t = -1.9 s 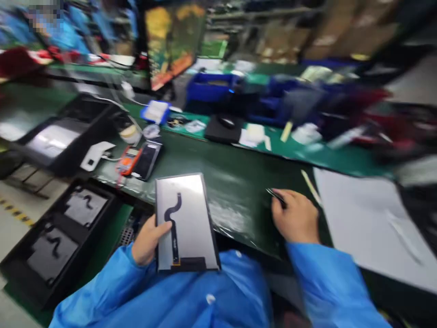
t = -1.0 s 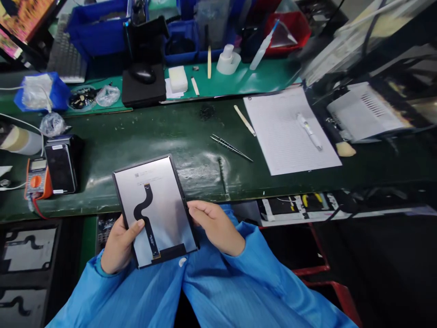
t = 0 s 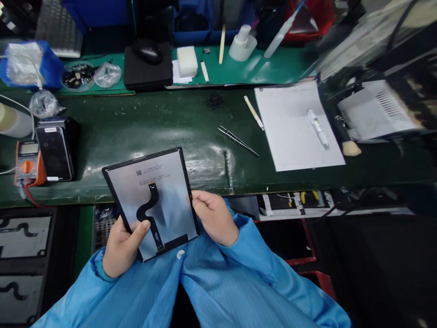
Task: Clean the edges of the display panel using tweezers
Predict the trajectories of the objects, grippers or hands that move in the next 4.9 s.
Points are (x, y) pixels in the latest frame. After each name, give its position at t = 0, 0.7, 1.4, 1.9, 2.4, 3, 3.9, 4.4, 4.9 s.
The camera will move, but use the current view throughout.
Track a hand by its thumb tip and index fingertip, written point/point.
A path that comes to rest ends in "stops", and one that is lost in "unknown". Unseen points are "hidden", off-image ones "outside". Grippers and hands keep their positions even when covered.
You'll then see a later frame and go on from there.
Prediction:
left hand: (147, 218)/(141, 211) (147, 222)/(142, 218) (148, 223)/(143, 222) (148, 224)/(143, 220) (148, 224)/(143, 221) (149, 223)/(143, 219) (151, 224)/(146, 221) (152, 223)/(145, 217) (142, 218)/(137, 206)
right hand: (192, 202)/(182, 207) (194, 205)/(186, 213) (192, 205)/(180, 207) (192, 206)/(180, 207) (193, 206)/(183, 210) (193, 205)/(182, 209) (195, 207)/(185, 210) (196, 205)/(184, 208) (226, 153)/(228, 144)

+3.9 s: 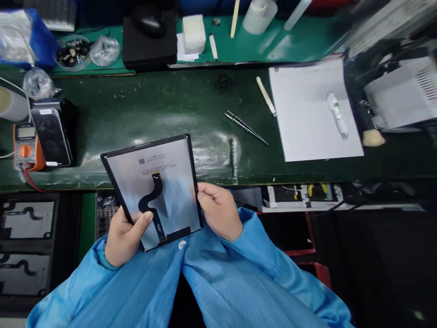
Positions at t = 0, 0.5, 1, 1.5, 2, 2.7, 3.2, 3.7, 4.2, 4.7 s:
metal tweezers: (247, 128) (247, 128) (241, 127) (225, 171) (204, 188) (202, 193) (203, 195) stops
left hand: (150, 211)/(145, 207) (151, 210)/(144, 204) (141, 205)/(137, 193) (137, 200)/(134, 190) (137, 203)/(134, 193) (136, 205)/(135, 193) stops
right hand: (197, 195)/(186, 197) (198, 193)/(185, 196) (233, 140)/(235, 130) (220, 171)/(215, 165) (207, 191)/(200, 188) (210, 193)/(199, 191) (209, 195)/(199, 193) (209, 197)/(200, 193) (206, 199)/(199, 195) (206, 200)/(199, 194)

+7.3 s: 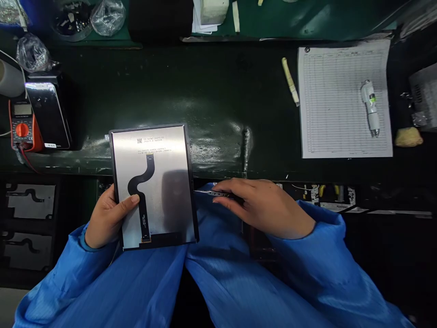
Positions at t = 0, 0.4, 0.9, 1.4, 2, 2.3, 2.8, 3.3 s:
metal tweezers: (218, 193) (218, 194) (216, 194) (215, 195) (217, 196) (218, 197) (218, 198) (232, 174)
right hand: (216, 196)/(210, 188) (216, 197)/(209, 191) (217, 197)/(209, 191) (215, 198)/(206, 190) (214, 199)/(206, 193) (213, 199)/(205, 191) (211, 201)/(203, 194) (221, 175)/(214, 169)

